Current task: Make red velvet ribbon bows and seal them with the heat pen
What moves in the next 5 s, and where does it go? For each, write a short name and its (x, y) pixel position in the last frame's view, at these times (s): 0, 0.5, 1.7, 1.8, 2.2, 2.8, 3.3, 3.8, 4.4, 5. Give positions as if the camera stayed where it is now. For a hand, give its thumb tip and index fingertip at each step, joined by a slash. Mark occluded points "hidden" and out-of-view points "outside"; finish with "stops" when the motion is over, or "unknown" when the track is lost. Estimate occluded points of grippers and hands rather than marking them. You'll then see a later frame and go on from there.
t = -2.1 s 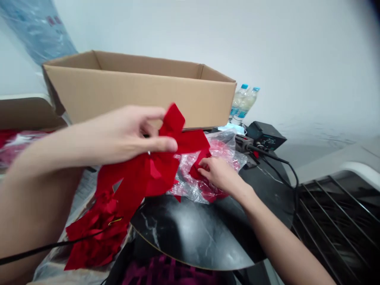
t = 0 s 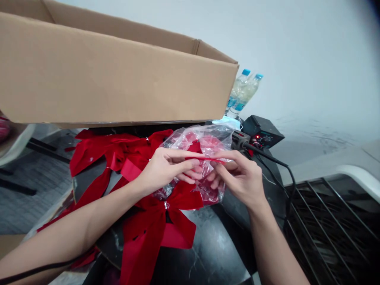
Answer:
red velvet ribbon bow: (166, 207) (166, 207) (172, 204) (176, 206) (192, 222) (196, 202) (197, 197) (198, 202) (200, 200) (211, 204)
short red velvet strip: (205, 159) (200, 161) (178, 219) (184, 225) (223, 223) (198, 196) (198, 195) (199, 198) (202, 198) (214, 201)
left hand: (201, 162)/(205, 155) (199, 165)/(198, 155) (174, 205)/(173, 196) (179, 207)/(178, 198) (201, 235)/(206, 227) (200, 203)/(201, 218) (204, 194)/(191, 189) (202, 195)/(190, 190) (201, 198)/(194, 187) (211, 204)/(206, 191)
right hand: (214, 166)/(210, 155) (205, 164)/(208, 157) (187, 233)/(186, 238) (192, 232)/(193, 239) (235, 225)/(231, 226) (198, 203)/(196, 210) (200, 203)/(199, 205) (202, 208)/(202, 204) (205, 207)/(206, 212) (217, 214)/(216, 216)

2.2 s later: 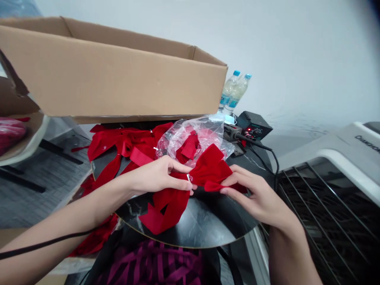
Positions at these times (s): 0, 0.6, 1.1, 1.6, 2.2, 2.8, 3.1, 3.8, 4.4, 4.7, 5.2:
red velvet ribbon bow: (189, 178) (192, 170) (193, 165) (193, 167) (195, 166) (203, 168) (202, 171) (199, 176) (195, 183) (197, 178) (191, 172)
short red velvet strip: (214, 187) (194, 167) (194, 166) (195, 168) (197, 167) (206, 168) (204, 173) (201, 177) (196, 181) (198, 177) hidden
left hand: (196, 188)/(200, 186) (196, 172)/(197, 183) (198, 163)/(189, 162) (197, 163)/(188, 162) (196, 166)/(191, 159) (203, 169)/(199, 160) (202, 170)/(199, 163) (198, 180)/(197, 175) (199, 179)/(197, 187) (200, 178)/(195, 178) (193, 169)/(190, 174)
right hand: (222, 187)/(220, 189) (194, 172)/(193, 179) (196, 172)/(195, 175) (198, 175)/(197, 174) (199, 174)/(201, 178) (208, 177)/(208, 181) (206, 180)/(209, 185) (203, 183)/(205, 182) (214, 204)/(201, 211) unknown

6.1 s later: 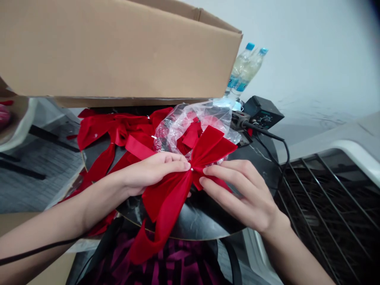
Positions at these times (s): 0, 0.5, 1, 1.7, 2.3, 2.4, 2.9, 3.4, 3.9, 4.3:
red velvet ribbon bow: (192, 169) (191, 178) (189, 179) (193, 177) (188, 145) (189, 146) (178, 128) (186, 142) (177, 140) (178, 152)
left hand: (194, 167)/(191, 173) (196, 182)/(190, 187) (194, 184)/(203, 183) (196, 187)/(196, 189) (193, 149)/(185, 145) (194, 147)/(185, 145) (182, 130)/(178, 130) (194, 141)/(186, 140) (180, 139)/(176, 141) (180, 154)/(177, 152)
right hand: (209, 186)/(201, 184) (202, 188)/(194, 186) (195, 180)/(195, 177) (199, 178)/(193, 180) (194, 164)/(189, 157) (193, 161)/(189, 159) (185, 201)/(184, 195) (191, 157)/(185, 152) (203, 190)/(201, 191) (187, 160)/(187, 160)

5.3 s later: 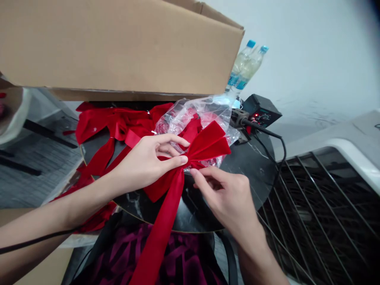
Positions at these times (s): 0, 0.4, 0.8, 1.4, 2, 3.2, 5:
red velvet ribbon bow: (187, 162) (187, 162) (194, 156) (194, 153) (188, 159) (188, 160) (187, 157)
black corded heat pen: (256, 126) (256, 126) (257, 126) (283, 126) (242, 165) (231, 167) (312, 136)
left hand: (191, 161)/(190, 149) (189, 159)/(189, 158) (195, 154)/(196, 154) (194, 152)/(197, 151) (188, 159)/(194, 158) (186, 159)/(194, 157) (185, 158)/(192, 156)
right hand: (191, 176)/(190, 180) (200, 168)/(196, 183) (247, 127)/(251, 127) (275, 123)/(276, 124) (225, 164)/(228, 164) (212, 168)/(218, 165) (301, 127)/(305, 135)

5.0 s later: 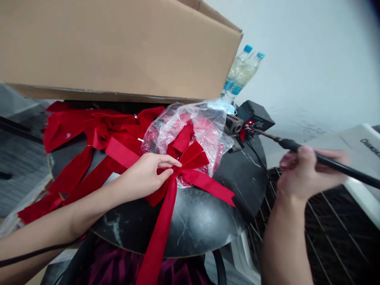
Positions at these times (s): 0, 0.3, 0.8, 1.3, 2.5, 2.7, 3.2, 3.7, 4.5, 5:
red velvet ribbon bow: (178, 170) (178, 170) (177, 170) (186, 180) (136, 200) (124, 205) outside outside hidden hidden
black corded heat pen: (309, 154) (277, 141) (254, 133) stops
red velvet ribbon bow: hidden hidden hidden hidden hidden hidden (129, 127) (129, 127) (136, 131) (142, 89)
left hand: (175, 171)/(183, 168) (176, 170)/(184, 168) (176, 171)/(184, 168) (183, 179)/(178, 159) (100, 168)/(136, 196) unknown
right hand: (297, 142)/(301, 150) (270, 135)/(277, 141) (240, 130)/(244, 129) (237, 144)/(237, 151) unknown

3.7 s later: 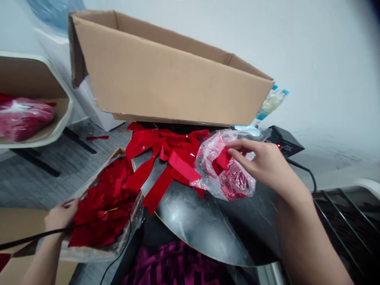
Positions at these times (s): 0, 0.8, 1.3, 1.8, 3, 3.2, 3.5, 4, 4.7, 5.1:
red velvet ribbon bow: (190, 142) (195, 148) (220, 123) (230, 158) (239, 197) (232, 188) (227, 170) (232, 173) (234, 164) (234, 165)
short red velvet strip: (222, 161) (222, 161) (222, 161) (222, 161) (222, 161) (222, 161) (228, 149) (247, 162) (236, 168) (234, 169)
right hand: (225, 152)/(221, 151) (202, 150)/(197, 148) (232, 120)/(223, 96) (256, 149)/(247, 141) (267, 195)/(258, 188) (239, 163)/(234, 161) (236, 163)/(237, 167) (267, 166)/(270, 162) (246, 172)/(249, 161) (244, 170)/(242, 168)

